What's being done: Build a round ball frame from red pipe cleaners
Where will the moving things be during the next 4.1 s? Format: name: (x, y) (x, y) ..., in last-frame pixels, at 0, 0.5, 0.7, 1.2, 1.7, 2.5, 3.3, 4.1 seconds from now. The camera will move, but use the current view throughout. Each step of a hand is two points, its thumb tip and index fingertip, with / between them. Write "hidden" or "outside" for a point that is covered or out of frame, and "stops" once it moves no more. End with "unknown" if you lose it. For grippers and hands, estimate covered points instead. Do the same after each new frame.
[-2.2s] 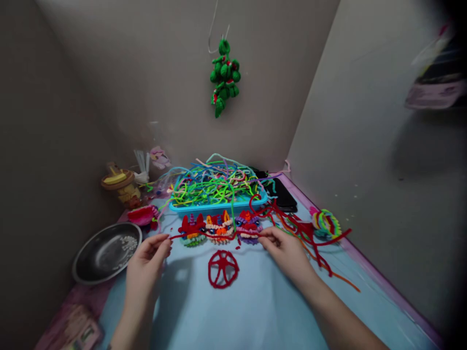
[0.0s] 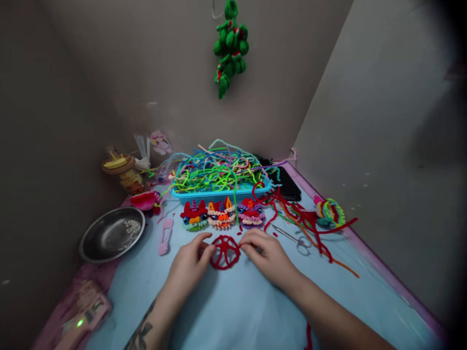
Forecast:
round red pipe cleaner frame: (225, 252) (229, 244) (231, 231) (229, 242) (232, 251) (233, 248) (232, 257) (234, 247)
long red pipe cleaner: (309, 332) (308, 334) (304, 330) (307, 324) (294, 303) (279, 301) (282, 301) (278, 301)
left hand: (213, 246)/(215, 235) (218, 250)/(216, 230) (224, 249)/(214, 227) (223, 249)/(213, 224) (224, 254)/(217, 223) (226, 257)/(214, 221) (223, 250)/(215, 225) (227, 252)/(213, 220)
right hand: (244, 244)/(238, 250) (241, 245)/(238, 252) (246, 239)/(242, 243) (244, 248)/(243, 238) (238, 257)/(241, 259) (241, 249)/(242, 255) (238, 258)/(242, 263) (243, 242)/(244, 249)

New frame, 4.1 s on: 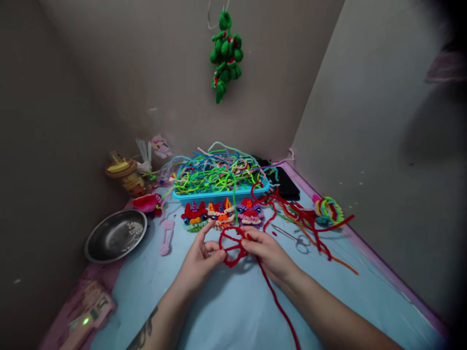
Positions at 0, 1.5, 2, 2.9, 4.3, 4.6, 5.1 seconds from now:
long red pipe cleaner: (275, 297) (264, 286) (265, 286) (305, 325) (298, 325) stops
left hand: (226, 250)/(213, 221) (232, 252)/(218, 225) (230, 253)/(215, 222) (223, 250)/(222, 234) (228, 261)/(226, 231) (224, 257)/(223, 227) (225, 255)/(224, 236)
right hand: (241, 241)/(243, 248) (241, 234)/(241, 241) (244, 233)/(242, 240) (249, 239)/(240, 236) (243, 250)/(240, 256) stops

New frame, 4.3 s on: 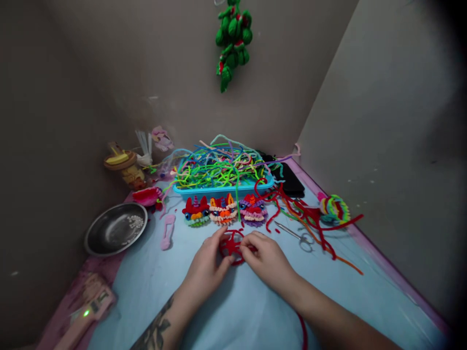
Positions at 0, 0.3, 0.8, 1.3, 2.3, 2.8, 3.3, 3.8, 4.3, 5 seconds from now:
round red pipe cleaner frame: (232, 247) (231, 246) (230, 249) (229, 238) (231, 239) (228, 237) (229, 240) (229, 239) (228, 241) (227, 234)
long red pipe cleaner: (302, 325) (301, 324) (303, 325) (296, 317) (286, 314) (279, 303) (282, 309) (287, 313) (289, 319) (287, 315)
left hand: (230, 257)/(228, 227) (226, 254)/(226, 223) (227, 251)/(226, 232) (230, 249)/(235, 238) (236, 247)/(235, 233) (232, 252)/(236, 239) (232, 246)/(233, 235) (234, 253)/(237, 242) (234, 249)/(234, 240) (229, 251)/(237, 241)

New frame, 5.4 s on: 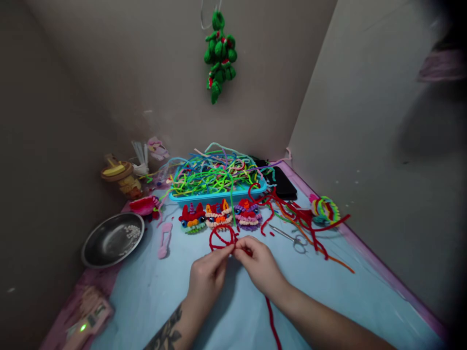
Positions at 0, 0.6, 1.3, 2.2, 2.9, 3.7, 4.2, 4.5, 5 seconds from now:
round red pipe cleaner frame: (223, 240) (225, 245) (228, 242) (227, 245) (202, 230) (163, 185) (210, 167) stops
long red pipe cleaner: (269, 305) (274, 307) (274, 310) (278, 308) (252, 250) (224, 181) (232, 137) (232, 145) (235, 153)
left hand: (226, 259)/(236, 247) (222, 250)/(226, 244) (227, 251)/(225, 233) (228, 251)/(227, 244) (198, 235)/(194, 228) (167, 194)/(161, 185) (203, 170)/(199, 166) (207, 172)/(204, 168) (207, 172)/(203, 167)
right hand: (237, 249)/(237, 256) (235, 251)/(230, 247) (235, 249)/(232, 253) (236, 252)/(233, 259) (247, 240)/(244, 235) (254, 207)/(259, 213) (232, 163)/(229, 164) (234, 160)/(229, 161) (234, 159)/(229, 161)

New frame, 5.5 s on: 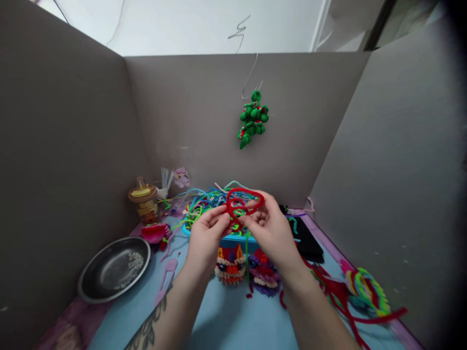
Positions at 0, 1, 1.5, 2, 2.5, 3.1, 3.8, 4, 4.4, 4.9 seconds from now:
round red pipe cleaner frame: (236, 209) (225, 211) (230, 212) (234, 212) (239, 214) (239, 204) (240, 202) (233, 206) (229, 210) (228, 213)
long red pipe cleaner: (258, 197) (220, 184) (239, 215) (230, 234) (219, 269) (225, 284) (274, 272) (216, 303) (225, 308) (258, 294)
left hand: (232, 214)/(227, 208) (218, 215)/(215, 211) (223, 212)/(218, 207) (229, 215)/(225, 209) (234, 219)/(229, 209) (234, 224)/(230, 201) (212, 239)/(219, 218) (225, 218)/(219, 208) (224, 217)/(219, 201) (226, 218)/(227, 210)
right hand: (243, 215)/(248, 197) (218, 236)/(212, 239) (234, 263)/(228, 259) (251, 211)/(250, 214) (241, 224)/(245, 237) (247, 211)/(246, 216) (251, 210)/(249, 214) (244, 215)/(243, 219) (239, 219)/(236, 222) (238, 219)/(237, 221)

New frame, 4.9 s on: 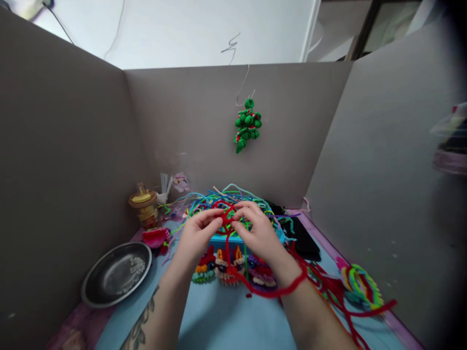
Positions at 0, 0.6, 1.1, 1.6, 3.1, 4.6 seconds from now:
round red pipe cleaner frame: (225, 215) (223, 214) (223, 214) (225, 213) (216, 208) (223, 214)
long red pipe cleaner: (255, 291) (252, 301) (260, 282) (263, 282) (248, 208) (237, 186)
right hand: (236, 221)/(235, 223) (236, 218)/(234, 222) (233, 220)/(229, 224) (235, 217)/(234, 217) (226, 224)/(220, 225) (233, 219)/(233, 219)

